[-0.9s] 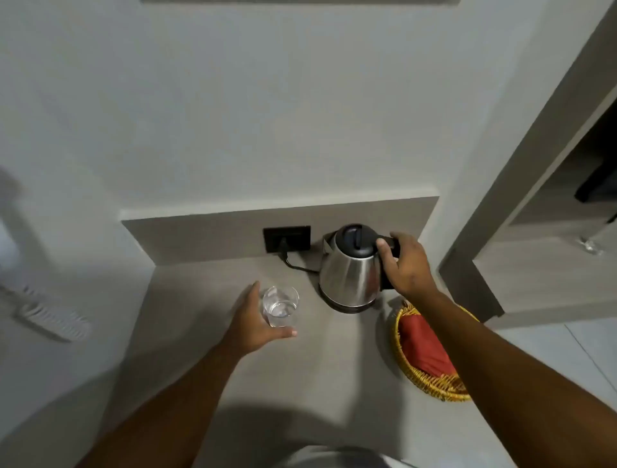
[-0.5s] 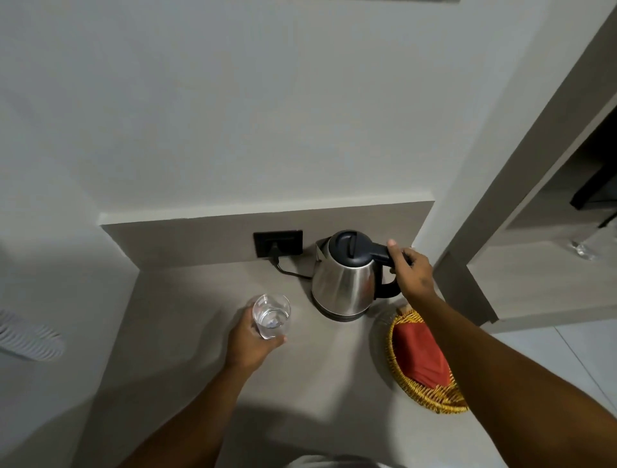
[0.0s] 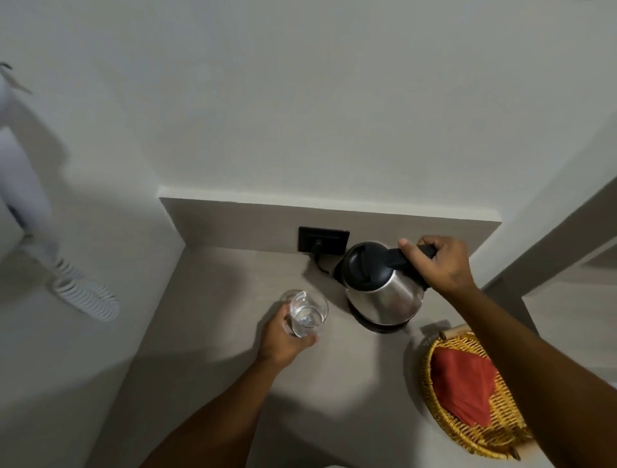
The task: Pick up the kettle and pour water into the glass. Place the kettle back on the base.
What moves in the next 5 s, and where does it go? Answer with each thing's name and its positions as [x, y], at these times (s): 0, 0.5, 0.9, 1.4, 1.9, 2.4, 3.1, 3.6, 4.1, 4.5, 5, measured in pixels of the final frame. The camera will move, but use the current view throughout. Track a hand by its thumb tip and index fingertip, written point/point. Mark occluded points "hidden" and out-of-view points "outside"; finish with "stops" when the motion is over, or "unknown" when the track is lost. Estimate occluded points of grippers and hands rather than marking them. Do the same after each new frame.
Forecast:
stainless steel electric kettle: [381, 285] [361, 283] [357, 279] [355, 270] [360, 266] [360, 266] [361, 274] [382, 278] [387, 283] [393, 285] [395, 283]
red cloth: [463, 384] [463, 384] [463, 384] [463, 384] [463, 384] [463, 384] [463, 384] [463, 384] [463, 384] [463, 384] [452, 368]
right hand: [400, 242]/[413, 263] [347, 246]/[371, 254] [326, 251]/[355, 252] [315, 240]/[346, 240] [316, 235]/[348, 234] [315, 234]/[348, 235] [327, 240]/[360, 244] [432, 244]/[423, 258] [448, 258]/[442, 274] [456, 263]/[443, 281] [454, 356]/[470, 355]

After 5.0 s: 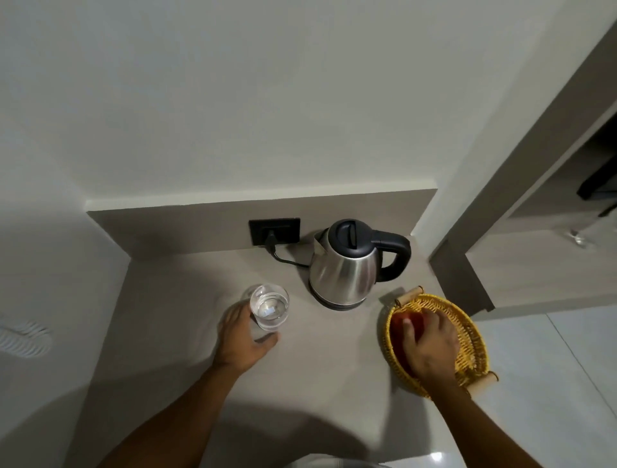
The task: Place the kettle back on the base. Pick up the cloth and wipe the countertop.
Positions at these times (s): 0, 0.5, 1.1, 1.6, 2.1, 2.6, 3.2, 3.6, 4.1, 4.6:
clear drinking glass: [269, 307] [270, 306] [270, 306] [271, 303] [233, 295] [226, 300] [252, 307] [268, 313] stops
red cloth: [408, 330] [415, 326] [322, 324] [319, 325] [268, 292] [251, 341] [308, 329] [308, 328] [385, 320] [404, 323]
left hand: [279, 335]/[258, 305] [271, 335]/[244, 303] [271, 332]/[243, 300] [289, 323]/[267, 289] [255, 309]/[231, 277] [249, 312]/[225, 283] [271, 326]/[249, 292] [286, 331]/[265, 295] [286, 334]/[268, 302] [277, 342]/[260, 306]
right hand: [408, 319]/[423, 315] [402, 334]/[419, 316] [310, 338]/[324, 313] [305, 341]/[319, 318] [256, 316]/[263, 294] [244, 366]/[248, 337] [301, 353]/[309, 326] [301, 352]/[307, 323] [371, 338]/[385, 310] [389, 329]/[407, 311]

